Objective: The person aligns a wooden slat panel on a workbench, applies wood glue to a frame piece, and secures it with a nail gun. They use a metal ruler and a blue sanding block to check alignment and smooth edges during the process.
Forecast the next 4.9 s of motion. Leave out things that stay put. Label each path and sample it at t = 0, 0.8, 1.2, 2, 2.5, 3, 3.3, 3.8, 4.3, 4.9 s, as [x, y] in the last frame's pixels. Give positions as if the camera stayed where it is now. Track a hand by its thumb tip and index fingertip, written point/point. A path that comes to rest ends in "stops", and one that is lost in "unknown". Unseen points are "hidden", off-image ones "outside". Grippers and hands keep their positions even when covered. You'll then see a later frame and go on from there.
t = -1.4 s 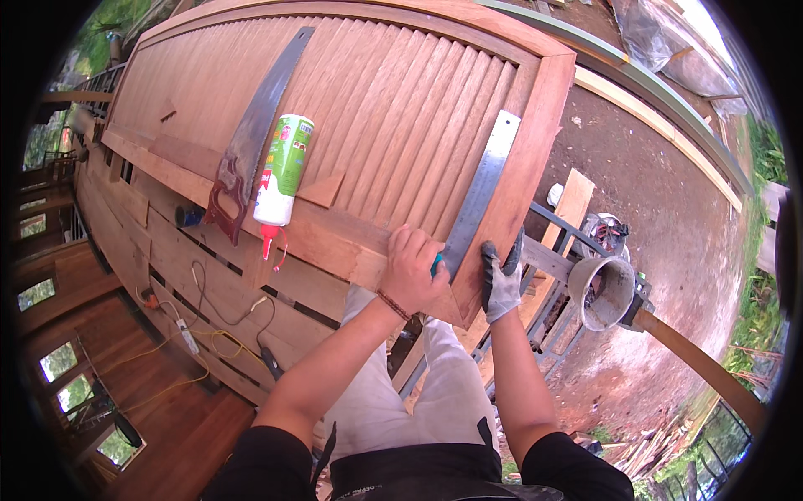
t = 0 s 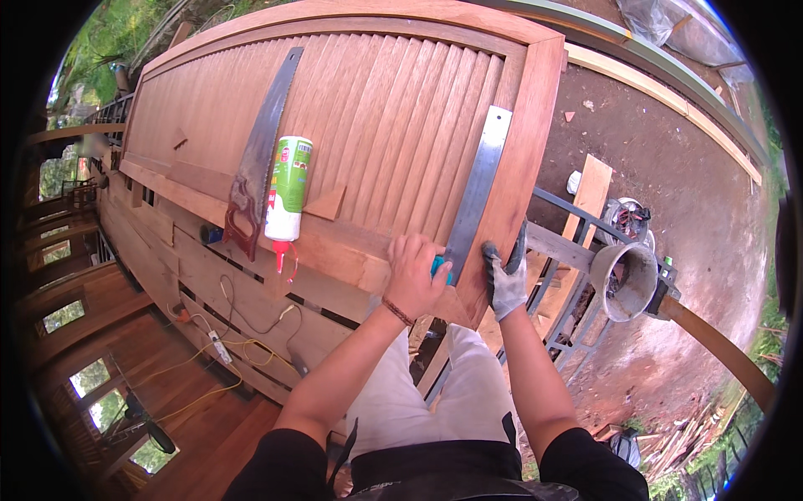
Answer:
metal try square with blue handle: [476, 197] [475, 196] [477, 197] [475, 195] [476, 197] [476, 199] [473, 196] [433, 157] [430, 171] [430, 171]
mitered wooden frame piece: [521, 175] [522, 174] [519, 177] [521, 178] [522, 176] [523, 178] [513, 173] [498, 164] [499, 169] [498, 161]
left hand: [446, 265]/[440, 251] [449, 266]/[442, 252] [449, 266]/[443, 252] [448, 267]/[442, 253] [448, 267]/[443, 252] [448, 264]/[442, 250] [444, 261]/[437, 249] [425, 215]/[415, 186] [506, 194]/[499, 134] [507, 198]/[503, 139]
right hand: [486, 250]/[511, 225] [492, 253]/[504, 232] [490, 249]/[506, 228] [484, 247]/[514, 221] [486, 215]/[506, 195] [485, 212]/[501, 199] [483, 214]/[503, 193] [464, 243]/[500, 222] [510, 288]/[512, 266] [460, 272]/[479, 245]

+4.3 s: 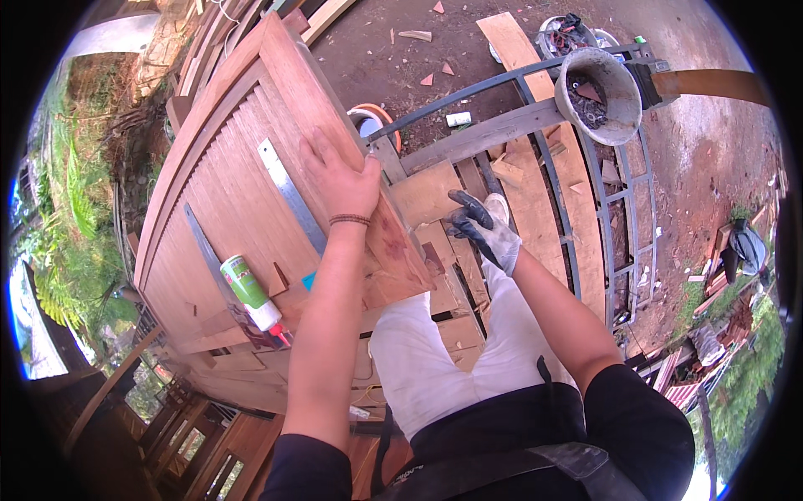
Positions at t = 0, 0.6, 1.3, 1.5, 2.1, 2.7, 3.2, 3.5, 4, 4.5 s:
metal try square with blue handle: [299, 207] [299, 207] [321, 204] [307, 193] [318, 182] stops
mitered wooden frame piece: [341, 150] [342, 142] [366, 141] stops
left hand: [370, 158]/[312, 131] [375, 159]/[318, 131] [351, 258]/[341, 255] [343, 243]/[337, 243] [345, 232]/[340, 232] [348, 236]/[335, 235] stops
right hand: [457, 220]/[452, 195] [398, 247]/[407, 207] [404, 224]/[411, 189] stops

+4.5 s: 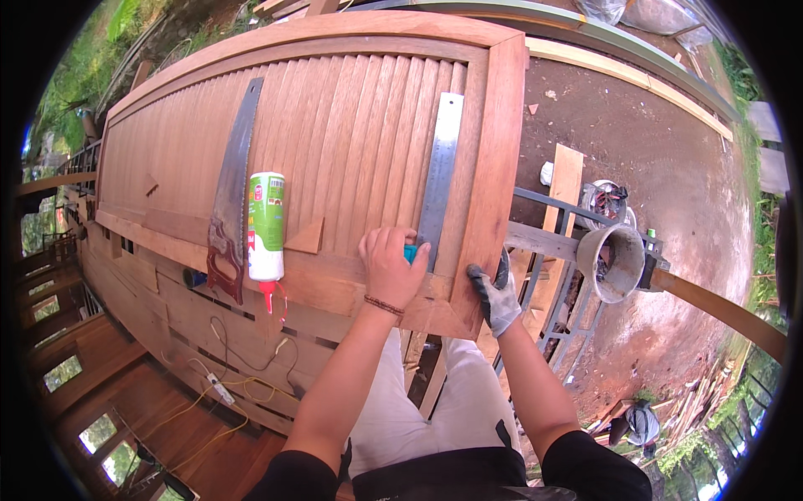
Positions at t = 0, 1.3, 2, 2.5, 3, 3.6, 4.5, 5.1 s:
metal try square with blue handle: [438, 185] [521, 225] [438, 217] [457, 125] [461, 126] [467, 128] [469, 128] [443, 220]
mitered wooden frame piece: [496, 182] [504, 158] [504, 158] [491, 166] [492, 163] [497, 168] [499, 169] [495, 177]
left hand: [426, 246]/[413, 237] [446, 289]/[445, 276] [440, 178]/[444, 174] [455, 83]/[448, 79] [460, 81]/[453, 75] [464, 80]/[458, 76] [466, 80]/[461, 76] [451, 157]/[452, 156]
right hand: [471, 268]/[485, 244] [499, 270]/[494, 240] [455, 251]/[434, 226] [493, 225]/[520, 196] [490, 220]/[511, 197] [494, 217]/[511, 193] [494, 213]/[511, 190] [489, 233]/[510, 195]

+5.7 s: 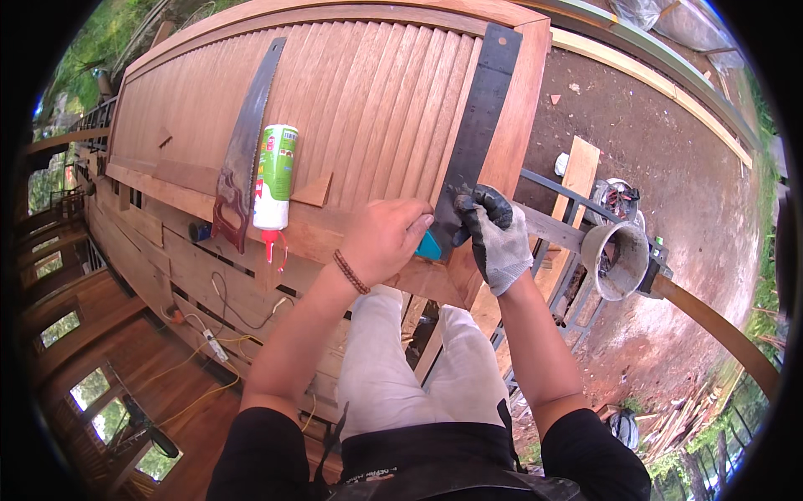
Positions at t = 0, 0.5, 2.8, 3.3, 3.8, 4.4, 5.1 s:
metal try square with blue handle: [472, 148] [448, 174] [465, 183] stops
left hand: [431, 224]/[425, 213] [431, 237]/[422, 237] [441, 242]/[429, 241] stops
right hand: [467, 206]/[455, 197] [504, 234]/[527, 212] [483, 243]/[502, 222] stops

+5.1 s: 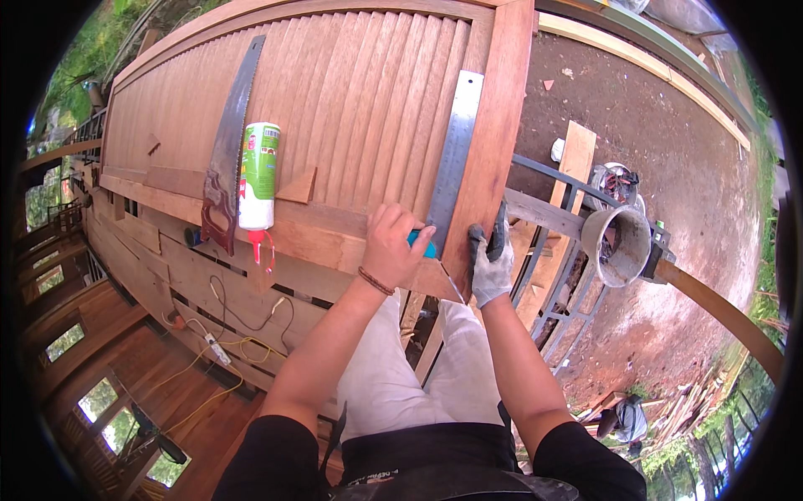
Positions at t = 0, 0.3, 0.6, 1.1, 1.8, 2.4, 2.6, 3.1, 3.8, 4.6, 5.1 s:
metal try square with blue handle: [453, 165] [452, 165] [450, 166] [449, 165] [450, 165] [451, 162] [448, 164] [431, 166] [413, 158] stops
mitered wooden frame piece: [494, 144] [495, 145] [494, 146] [490, 147] [489, 141] [498, 133] [496, 140] [494, 149] [472, 130] stops
left hand: [432, 230]/[418, 229] [430, 230]/[418, 229] [431, 231]/[417, 231] [430, 230]/[416, 230] [430, 231]/[417, 231] [429, 232]/[416, 230] [423, 230]/[412, 228] [397, 229]/[387, 215] [373, 356]/[340, 330] [320, 381]/[328, 379] [339, 402]/[353, 399]
right hand: [474, 230]/[496, 206] [473, 230]/[495, 207] [475, 232]/[498, 206] [479, 234]/[498, 207] [475, 229]/[497, 207] [471, 231]/[495, 205] [472, 227]/[500, 199] [472, 224]/[494, 199] [541, 337]/[551, 332] [353, 263]/[366, 256] [245, 253]/[253, 246]

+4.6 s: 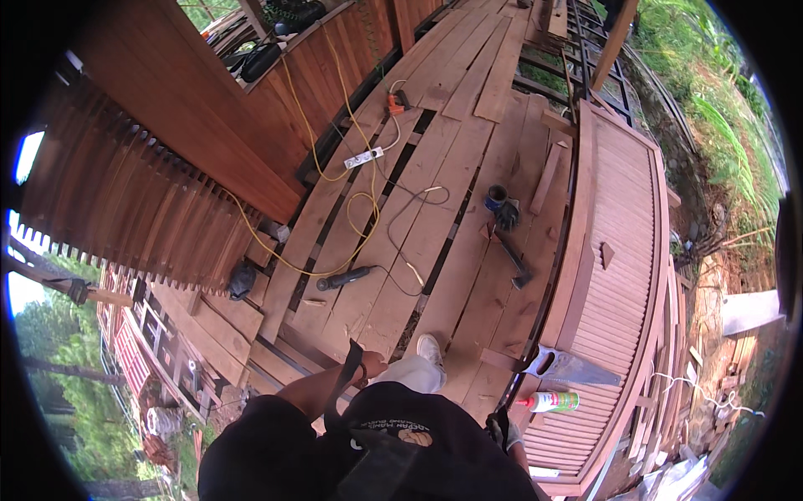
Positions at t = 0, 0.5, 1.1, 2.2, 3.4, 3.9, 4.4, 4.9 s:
orange nail gun: [397, 103] [397, 103] [397, 103] [397, 103] [397, 103] [400, 111] [388, 79] [410, 50]
left hand: [388, 367]/[381, 362] [367, 379]/[361, 381] [388, 265]/[388, 270] [410, 108]/[408, 116] [455, 81]/[456, 94] [456, 75]/[452, 88] [438, 72]/[442, 80] [401, 53]/[404, 60]
right hand: [487, 422]/[485, 423] [511, 351]/[512, 353] [537, 207]/[537, 210] [521, 110]/[527, 120] [415, 60]/[414, 62] [398, 110]/[396, 113] [399, 73]/[391, 76] [409, 31]/[398, 39]

